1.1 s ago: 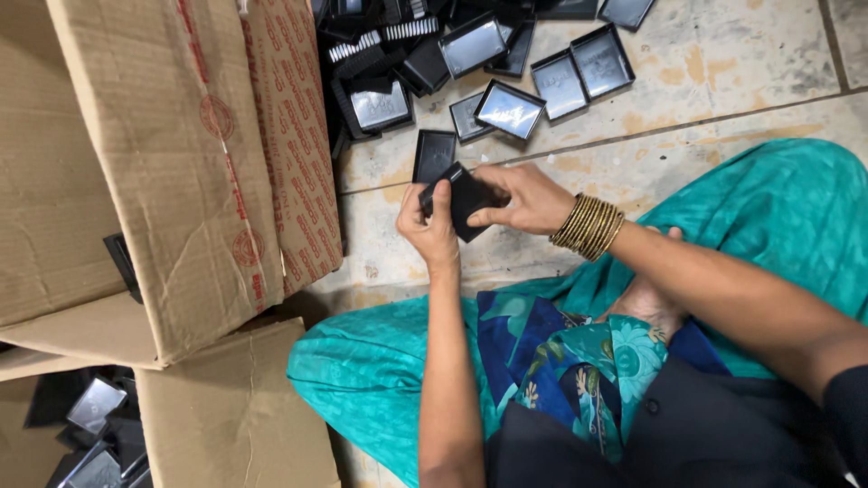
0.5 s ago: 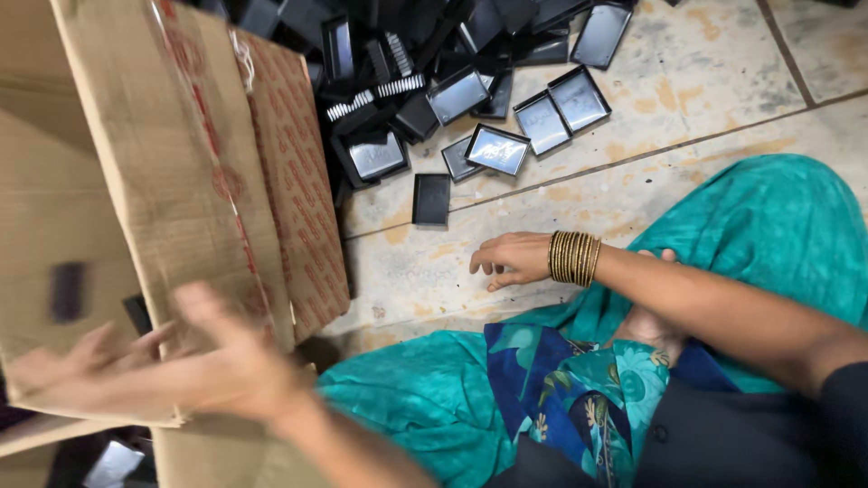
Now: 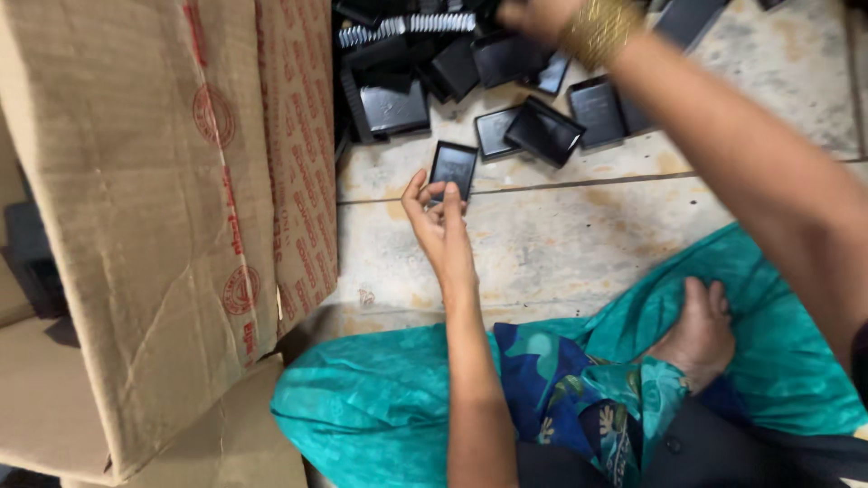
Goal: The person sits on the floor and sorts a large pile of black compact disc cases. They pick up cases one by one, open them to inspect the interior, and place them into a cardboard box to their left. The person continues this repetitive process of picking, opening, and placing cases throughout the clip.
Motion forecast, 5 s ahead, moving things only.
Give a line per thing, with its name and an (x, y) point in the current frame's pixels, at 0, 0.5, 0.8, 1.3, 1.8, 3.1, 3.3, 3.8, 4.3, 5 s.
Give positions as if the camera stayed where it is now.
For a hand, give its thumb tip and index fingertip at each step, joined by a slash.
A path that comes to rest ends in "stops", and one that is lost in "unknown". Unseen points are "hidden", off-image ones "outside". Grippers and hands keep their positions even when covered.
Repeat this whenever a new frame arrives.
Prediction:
black ribbed case half: (452, 171) (452, 171) (441, 174) (424, 213) (458, 200) (467, 230) (62, 417) hidden hidden hidden
black case lid: hidden hidden hidden (540, 160) (539, 143) (445, 214) (54, 375) hidden hidden hidden
black ribbed case half: hidden (462, 114) (462, 114) (462, 114) (462, 114) (462, 114) (462, 114) (462, 114) (442, 98) (429, 189)
black case lid: hidden hidden hidden hidden hidden (544, 177) (544, 177) (544, 177) (501, 176) (516, 115)
black case tray: (545, 131) (561, 200) (569, 239) stops
left hand: (450, 189)/(422, 173) (433, 196)/(414, 179) (458, 216)/(438, 200) (399, 209)/(362, 198) (441, 194)/(398, 160) (428, 204)/(419, 207) (128, 316)/(16, 400) (398, 152)/(362, 123) (440, 136)/(424, 84) (388, 178)/(389, 139)

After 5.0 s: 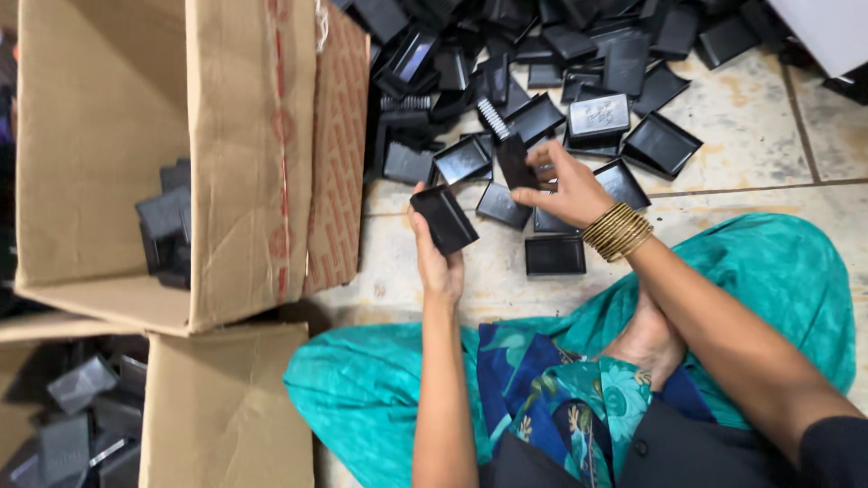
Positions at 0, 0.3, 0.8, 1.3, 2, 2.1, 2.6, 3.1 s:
black ribbed case half: (443, 220) (467, 218) (478, 215) (481, 230) (147, 251) (157, 233) stops
black case lid: (515, 163) (483, 204) (487, 210) (487, 226) (147, 251) (157, 233) stops
black plastic case: hidden hidden hidden hidden hidden hidden (508, 153) (470, 231)
left hand: (414, 213)/(419, 185) (448, 208)/(451, 179) (468, 205)/(471, 175) (473, 195)/(467, 217) (407, 243)/(355, 243) (443, 224)/(403, 212) (430, 228)/(427, 219) (458, 226)/(453, 216)
right hand: (518, 204)/(531, 166) (491, 229)/(492, 171) (497, 238)/(498, 178) (505, 245)/(495, 218) (469, 159)/(438, 130) (460, 144)/(414, 117) (520, 166)/(504, 124) (492, 243)/(487, 192)

